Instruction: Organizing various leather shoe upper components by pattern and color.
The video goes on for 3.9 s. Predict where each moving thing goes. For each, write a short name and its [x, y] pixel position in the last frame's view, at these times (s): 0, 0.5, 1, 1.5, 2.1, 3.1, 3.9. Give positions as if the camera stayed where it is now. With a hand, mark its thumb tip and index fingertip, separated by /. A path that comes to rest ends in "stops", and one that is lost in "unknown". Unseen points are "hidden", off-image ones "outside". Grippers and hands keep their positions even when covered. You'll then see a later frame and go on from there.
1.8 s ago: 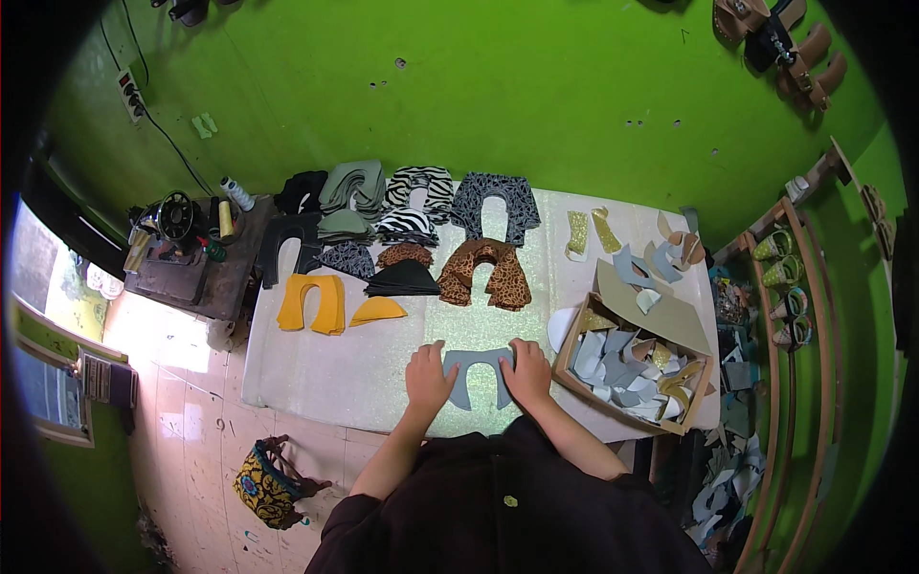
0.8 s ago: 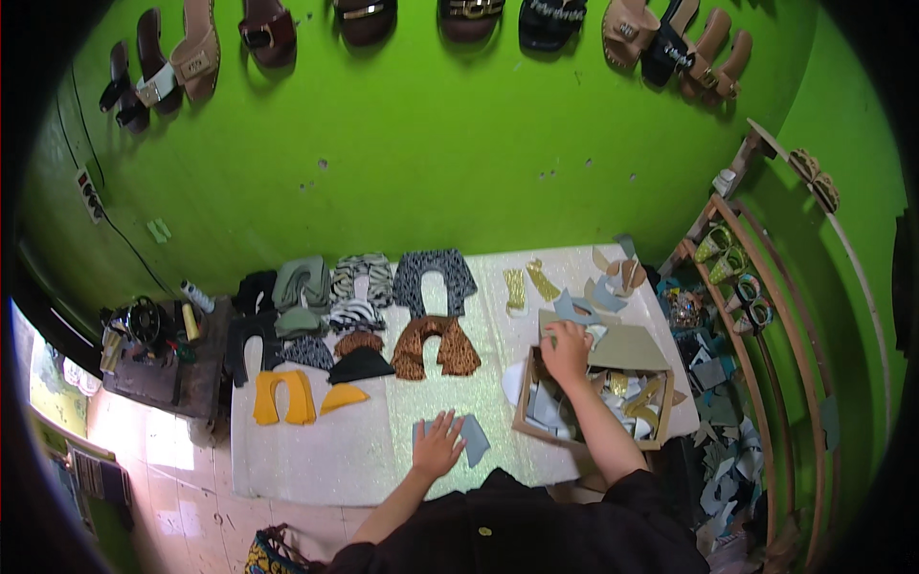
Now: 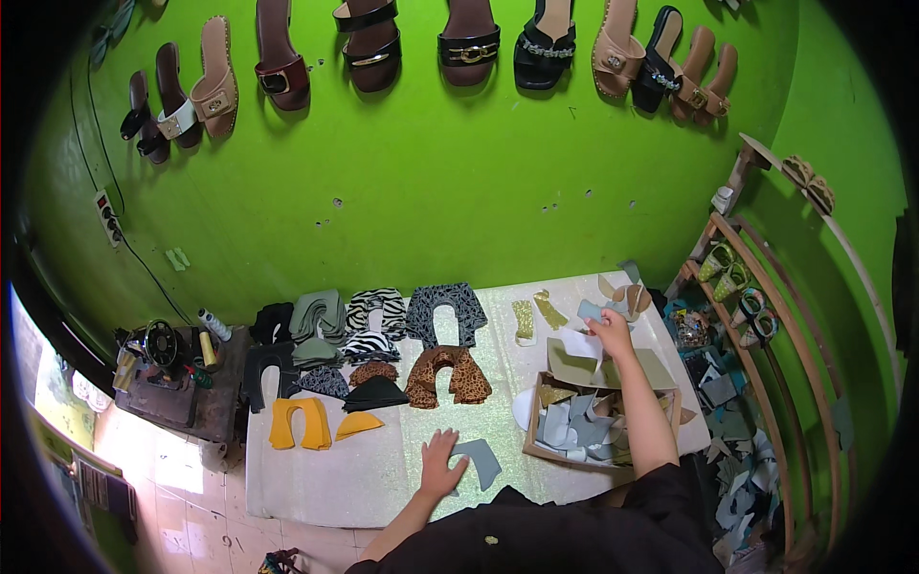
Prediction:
grey U-shaped leather upper: [592, 311] [559, 351] [451, 446] [459, 438] [460, 447] [456, 460] [456, 460]
left hand: [467, 460]/[456, 434] [498, 443]/[489, 417] [454, 447]/[464, 448] [446, 451]/[442, 458] [441, 456]/[426, 451] [453, 460]/[447, 441] [470, 453]/[462, 439]
right hand: [585, 318]/[593, 324] [551, 371]/[543, 357] [483, 440]/[482, 437] [475, 435]/[472, 433] [482, 449]/[489, 437] [459, 477]/[456, 448] [615, 321]/[615, 312]

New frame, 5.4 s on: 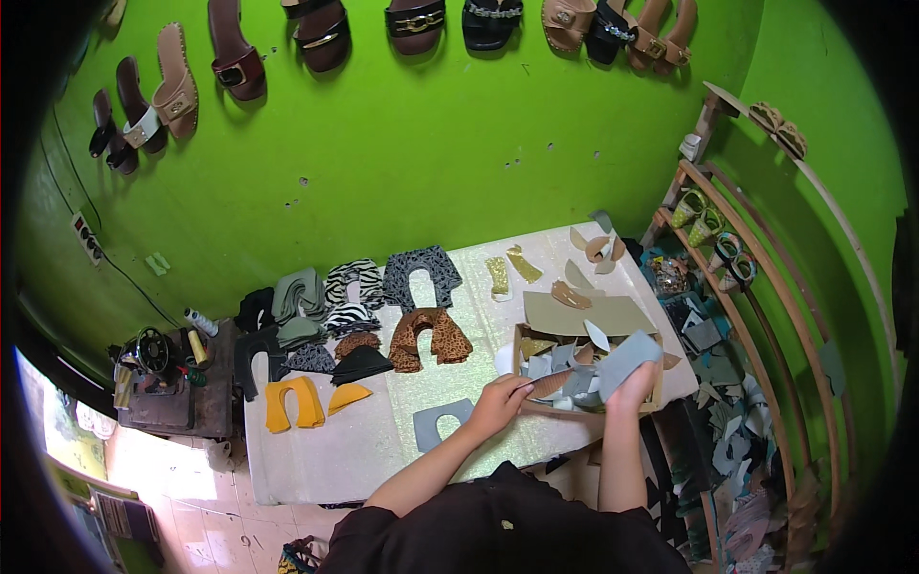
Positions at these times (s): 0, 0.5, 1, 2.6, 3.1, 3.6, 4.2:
grey U-shaped leather upper: [627, 360] [525, 398] [447, 409] [467, 410] [467, 410] [467, 410] hidden
grey U-shaped leather upper: hidden hidden hidden hidden [594, 354] [489, 403] [443, 401]
left hand: [532, 390]/[534, 384] [516, 395]/[515, 376] [434, 409]/[430, 408] [443, 427]/[423, 406] [436, 402]/[414, 382] [472, 413]/[466, 394] [427, 417]/[414, 414]
right hand: [644, 350]/[641, 340] [526, 382]/[537, 377] [471, 417]/[466, 403] [517, 383]/[515, 376] [601, 350]/[603, 347] [488, 384]/[482, 376] [458, 408]/[462, 398]

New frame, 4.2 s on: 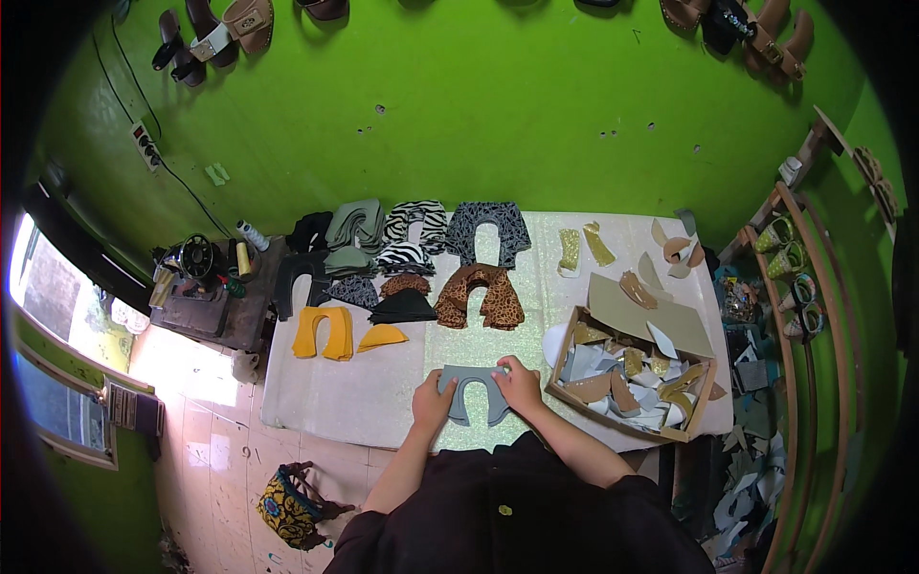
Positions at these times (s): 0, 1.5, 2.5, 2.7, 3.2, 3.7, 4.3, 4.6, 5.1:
grey U-shaped leather upper: [474, 373] [475, 393] [475, 393] [475, 393] [475, 393] [475, 393] hidden hidden hidden
grey U-shaped leather upper: hidden [589, 359] [607, 337] [553, 372] [459, 367] [466, 377] [474, 373] [474, 373] [496, 376]
left hand: [458, 378]/[447, 371] [464, 366]/[443, 337] [554, 367]/[548, 326] [557, 359]/[541, 307] [421, 367]/[413, 352] [453, 390]/[444, 386] [461, 386]/[435, 365] [469, 399]/[442, 373] [472, 387]/[458, 357]
right hand: [493, 376]/[500, 367] [593, 362]/[598, 344] [618, 333]/[617, 325] [568, 366]/[563, 352] [499, 378]/[494, 372] [484, 373]/[488, 374] [488, 384]/[512, 358] [490, 395]/[506, 363] [486, 395]/[497, 361]

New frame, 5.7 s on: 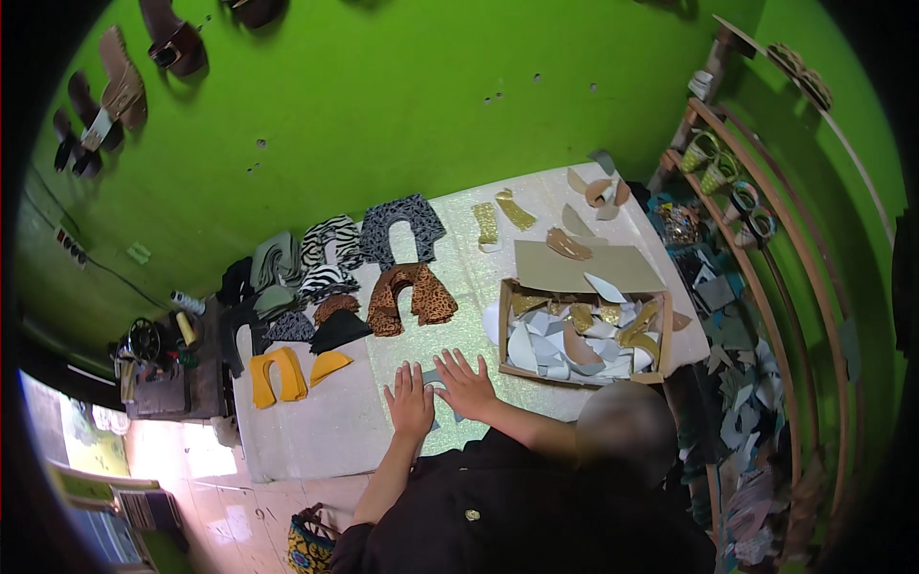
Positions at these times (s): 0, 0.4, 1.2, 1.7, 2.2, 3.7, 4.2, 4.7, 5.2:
grey U-shaped leather upper: hidden hidden [566, 307] [550, 293] [386, 376] [372, 417] [411, 382] [431, 375] [431, 375]
left hand: [430, 389]/[417, 366] [421, 387]/[408, 369] [394, 394]/[388, 382] [456, 371]/[440, 345] [420, 373]/[441, 369] [399, 422]/[396, 420] [412, 393]/[404, 389] [410, 391]/[389, 372] [425, 404]/[403, 380]
right hand: [441, 388]/[439, 360] [482, 370]/[476, 359] [586, 302]/[588, 299] [580, 282]/[583, 271] [439, 391]/[444, 346] [422, 405]/[414, 398] [445, 377]/[450, 361] [452, 375]/[455, 357] [450, 396]/[447, 371]

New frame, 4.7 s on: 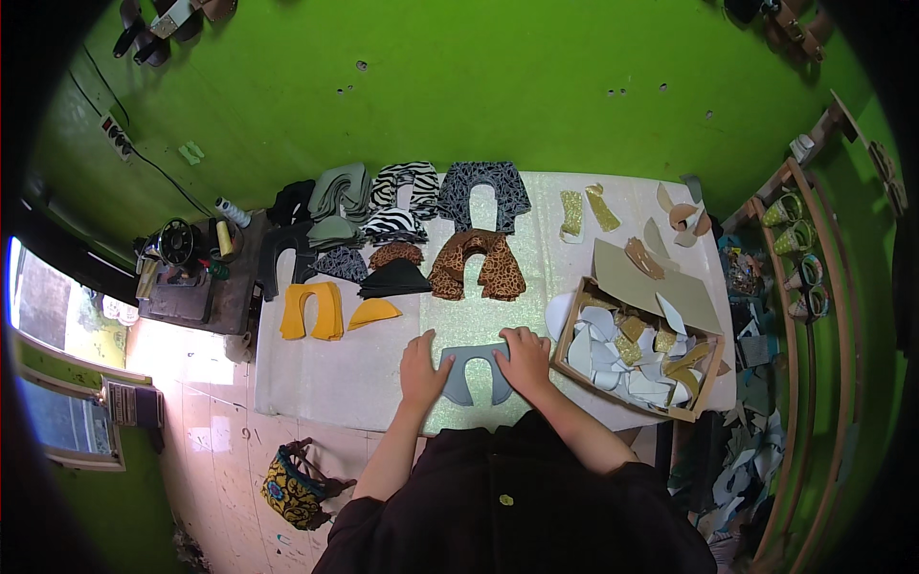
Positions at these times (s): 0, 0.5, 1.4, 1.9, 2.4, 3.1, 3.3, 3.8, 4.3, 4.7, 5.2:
grey U-shaped leather upper: hidden hidden [593, 328] [582, 347] [499, 391] [468, 353] stops
left hand: [449, 361]/[433, 336] [459, 376]/[444, 347] [499, 358]/[497, 333] [563, 378]/[565, 333] [505, 390]/[511, 386] [441, 359]/[431, 358] [450, 363]/[437, 364] [471, 371]/[468, 345] [465, 364]/[467, 345] [469, 365]/[469, 345] [514, 360]/[518, 333]
right hand: [495, 355]/[503, 338] [486, 375]/[491, 350] [602, 347]/[602, 339] [599, 344]/[605, 336] [507, 387]/[510, 344] [488, 347]/[495, 336] [490, 347]/[496, 335] [482, 369]/[482, 344] [485, 372]/[483, 347] [488, 366]/[486, 342] [522, 372]/[517, 362]

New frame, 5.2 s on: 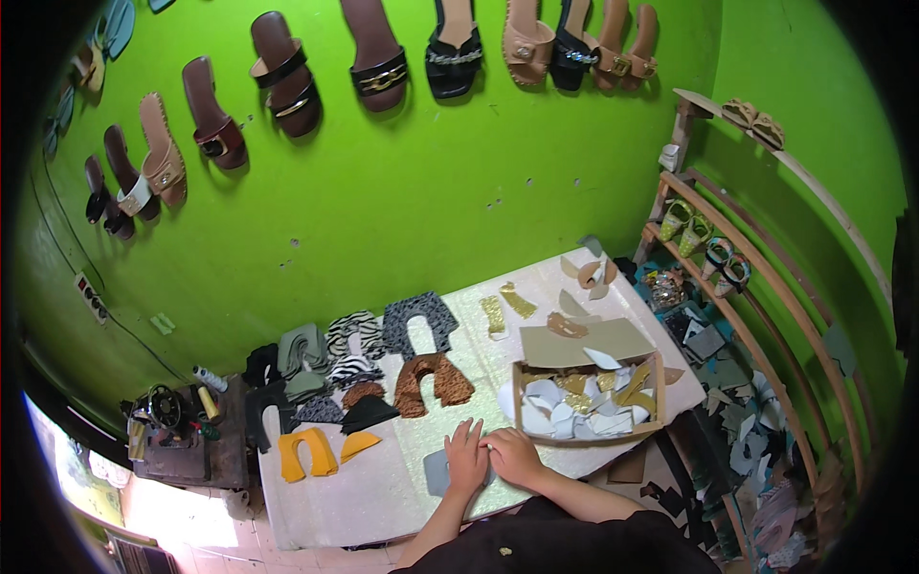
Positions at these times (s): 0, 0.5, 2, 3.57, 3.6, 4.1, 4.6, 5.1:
green half-round leather piece: [592, 245] [592, 245] [548, 314] [418, 455] [419, 455] [403, 453] [342, 422] [311, 385]
left hand: [485, 445]/[481, 423] [568, 371]/[559, 348] [539, 354]/[513, 336] [395, 461]/[410, 449] [394, 460]/[410, 449] [377, 456]/[397, 447] [333, 427]/[327, 420] [303, 390]/[292, 380]
right hand: [492, 450]/[485, 444] [596, 304]/[596, 299] [562, 303]/[555, 307] [426, 462]/[435, 460] [427, 461]/[437, 462] [416, 454]/[428, 452] [356, 421]/[355, 411] [326, 388]/[325, 385]

